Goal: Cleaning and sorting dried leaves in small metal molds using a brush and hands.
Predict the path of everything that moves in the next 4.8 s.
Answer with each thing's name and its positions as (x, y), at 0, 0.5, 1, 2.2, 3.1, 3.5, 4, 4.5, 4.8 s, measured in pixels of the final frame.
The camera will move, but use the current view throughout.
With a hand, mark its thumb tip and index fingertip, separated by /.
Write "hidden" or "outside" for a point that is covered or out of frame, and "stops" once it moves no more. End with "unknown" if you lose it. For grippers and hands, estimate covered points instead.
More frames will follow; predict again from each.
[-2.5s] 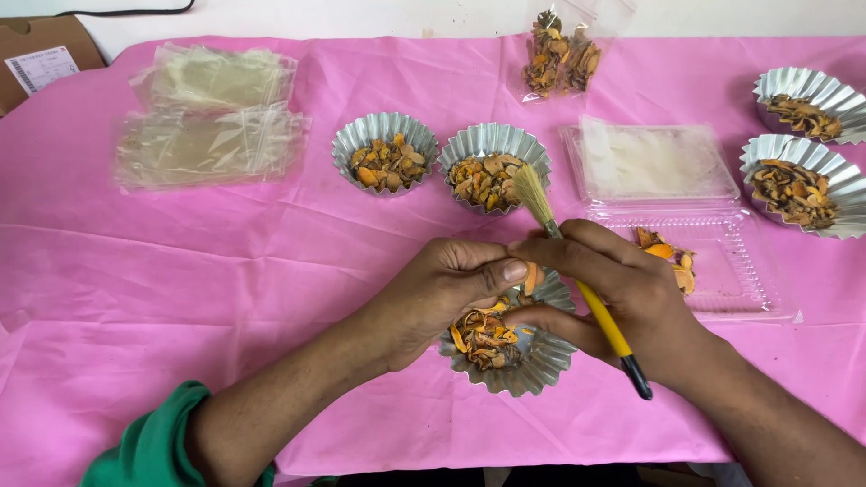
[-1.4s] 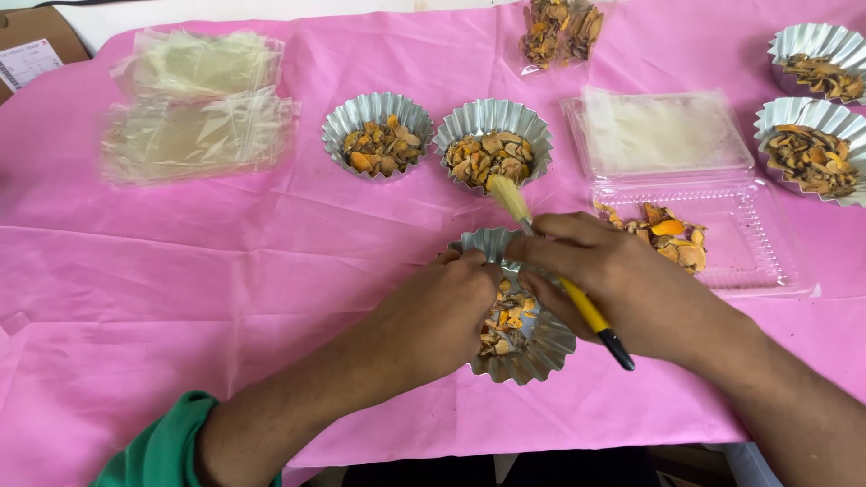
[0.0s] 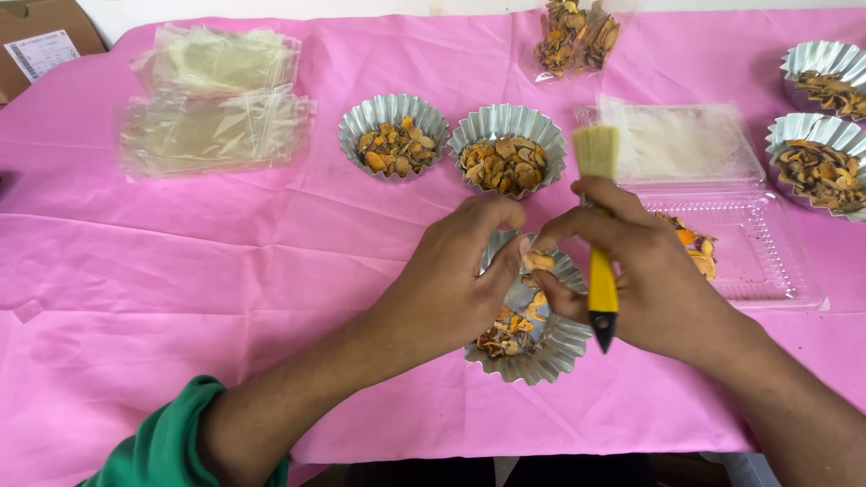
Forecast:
yellow-handled paintbrush: (599, 241) (591, 264) (549, 269) (604, 280) (689, 284) (679, 298) (684, 327) (704, 263) (597, 260)
rounded dried orange slice: (539, 260) hidden hidden (529, 246) (524, 235) (519, 230) (522, 233) (530, 237) (530, 243)
left hand: (523, 243)/(522, 237) (532, 246)/(537, 264) (475, 268)/(489, 254) (519, 267)/(528, 247) (518, 246)/(552, 209) (522, 250)/(556, 232) (515, 243)/(546, 233) (526, 253)/(545, 254) (542, 255)/(521, 276)
right hand: (544, 288)/(542, 243) (530, 272)/(529, 256) (511, 304)/(503, 282) (542, 251)/(535, 256) (639, 262)/(635, 240) (619, 271)/(597, 244) (609, 304)/(592, 288) (667, 245)/(636, 226) (535, 280)/(533, 224)

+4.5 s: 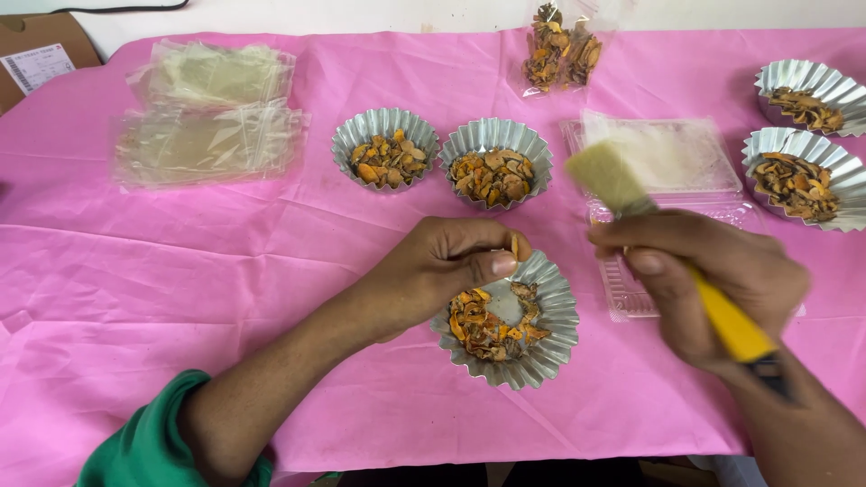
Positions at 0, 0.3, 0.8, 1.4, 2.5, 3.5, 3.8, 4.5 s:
yellow-handled paintbrush: (681, 271) (581, 269) (611, 277) (618, 274) (690, 304) (682, 278) (601, 270) (668, 232)
rounded dried orange slice: (517, 246) (517, 252) (532, 276) (525, 263) (513, 249) (520, 256) (530, 276) hidden
left hand: (513, 262)/(532, 263) (528, 264)/(509, 284) (510, 275)/(555, 264) (506, 259)/(548, 249) (498, 246)/(528, 242) (510, 254)/(540, 259) (520, 269)/(506, 305) (435, 317)/(458, 315)
right hand: (645, 254)/(617, 236) (522, 288)/(519, 234) (527, 314)/(532, 240) (570, 289)/(541, 233) (679, 300)/(656, 260) (661, 259)/(629, 256) (544, 279)/(537, 253) (635, 221)/(606, 223)

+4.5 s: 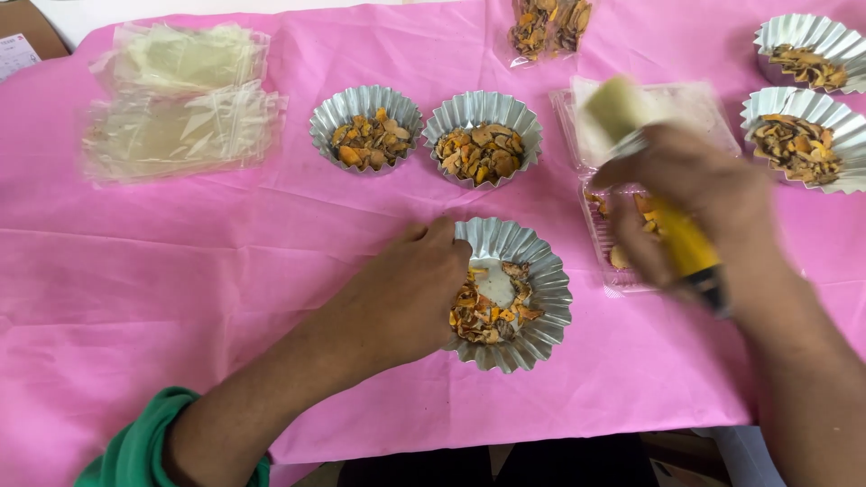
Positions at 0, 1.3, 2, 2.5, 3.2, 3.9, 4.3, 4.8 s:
yellow-handled paintbrush: (660, 200) (592, 260) (672, 290) (699, 280) (597, 258) (708, 242) (702, 273) (640, 306)
small dried orange piece: hidden (514, 247) (508, 238) (504, 232) (519, 239) (510, 235) (505, 227) (490, 209)
left hand: (423, 302)/(446, 298) (505, 245)/(505, 257) (491, 227)/(486, 244) (493, 221)/(493, 244) (503, 233)/(484, 264) (493, 232)/(497, 249) (491, 224)/(484, 247) (481, 212)/(473, 239)
right hand: (624, 190)/(594, 194) (529, 258)/(523, 231) (622, 248)/(571, 237) (673, 238)/(622, 219) (519, 256)/(526, 246) (676, 221)/(665, 180) (670, 237)/(650, 213) (572, 279)/(549, 256)

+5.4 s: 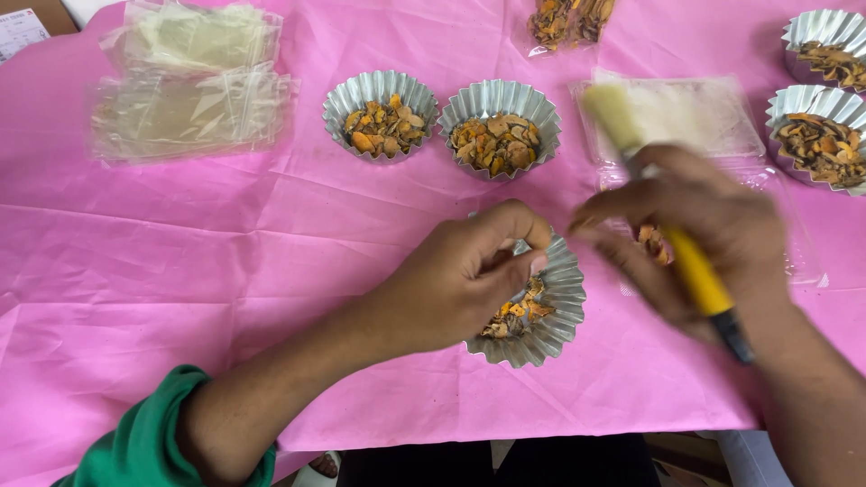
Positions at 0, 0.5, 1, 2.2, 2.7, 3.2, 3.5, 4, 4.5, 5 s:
yellow-handled paintbrush: (670, 230) (730, 171) (592, 242) (727, 261) (734, 233) (680, 276) (683, 251) (597, 240) (602, 259) (704, 268)
dried yellow slice: hidden hidden (528, 246) (522, 217) (524, 219) (514, 195) (510, 207) (521, 225) (533, 244) (516, 207)
left hand: (545, 264)/(541, 265) (445, 279)/(472, 285) (523, 240)/(499, 270) (511, 215)/(536, 219) (512, 214)/(540, 215) (502, 202)/(527, 200) (499, 198)/(516, 215) (520, 221)/(536, 231) (515, 231)/(511, 265) (503, 208)/(535, 203)
right hand: (582, 240)/(589, 223) (658, 168)/(656, 168) (525, 264)/(528, 224) (688, 253)/(696, 205) (736, 213)/(712, 184) (623, 255)/(595, 251) (651, 240)/(618, 226) (523, 258)/(530, 203) (531, 275)/(546, 221) (679, 226)/(695, 166)

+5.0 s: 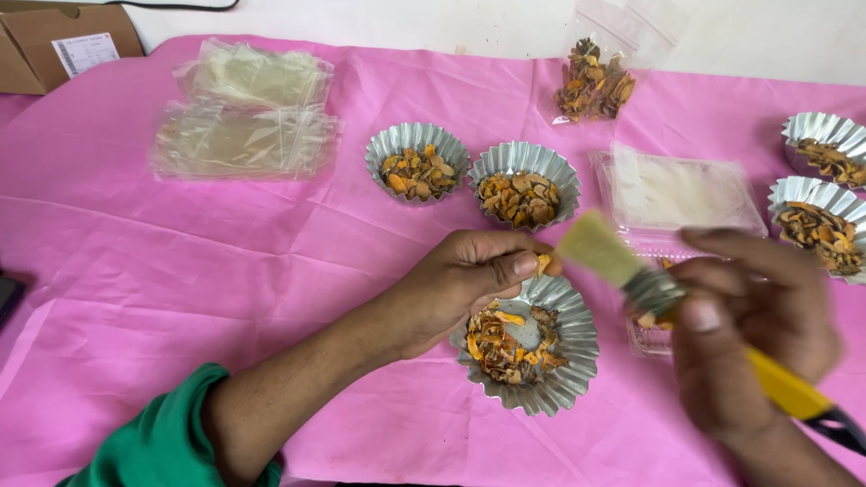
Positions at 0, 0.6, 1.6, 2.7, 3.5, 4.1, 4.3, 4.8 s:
yellow-handled paintbrush: (717, 338) (693, 316) (707, 254) (585, 316) (643, 287) (649, 278) (657, 276) (640, 290)
left hand: (532, 263)/(559, 260) (535, 260)/(558, 280) (496, 320)/(495, 341) (491, 337)/(503, 346) (558, 284)/(560, 300) (554, 288)/(554, 306) (562, 284)/(558, 310) (558, 324)/(571, 325)
right hand: (695, 297)/(710, 246) (661, 297)/(627, 262) (661, 245)/(650, 252) (555, 364)/(541, 350) (573, 304)/(562, 294) (575, 287)/(580, 272) (582, 292)/(583, 275) (590, 328)/(575, 307)

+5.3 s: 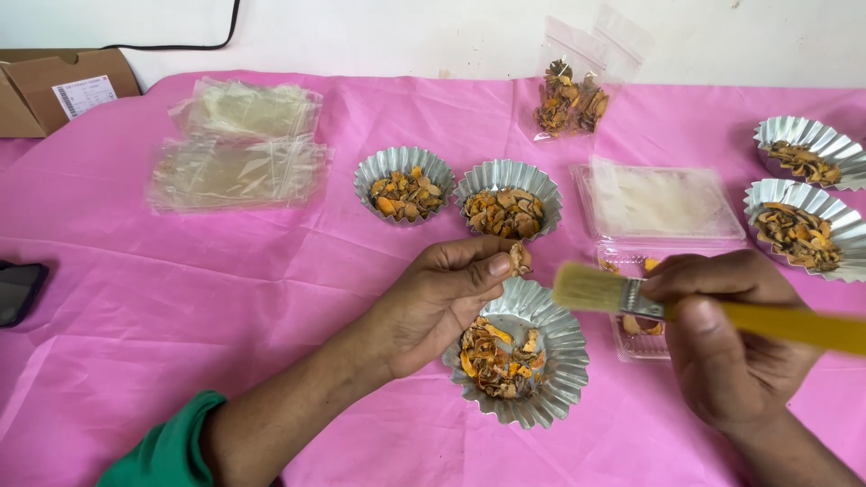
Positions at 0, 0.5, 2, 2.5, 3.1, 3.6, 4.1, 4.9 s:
yellow-handled paintbrush: (710, 314) (697, 321) (683, 332) hidden hidden (606, 279) (603, 269) (628, 276)
curled dried brown piece: (520, 258) (524, 264) (534, 280) (526, 275) (527, 270) (522, 276) stops
left hand: (505, 265)/(522, 258) (513, 274)/(534, 259) (518, 289)/(538, 276) (517, 272)/(539, 264) (518, 269)/(543, 258) (528, 287)/(508, 291) (511, 270)/(517, 288) (508, 276)/(535, 278)
right hand: (697, 302)/(670, 287) (670, 307)/(658, 280) (659, 323)/(625, 294) (838, 470)/(796, 483) outside (537, 280)/(532, 285) (530, 279)/(526, 297) (561, 270)/(597, 270)

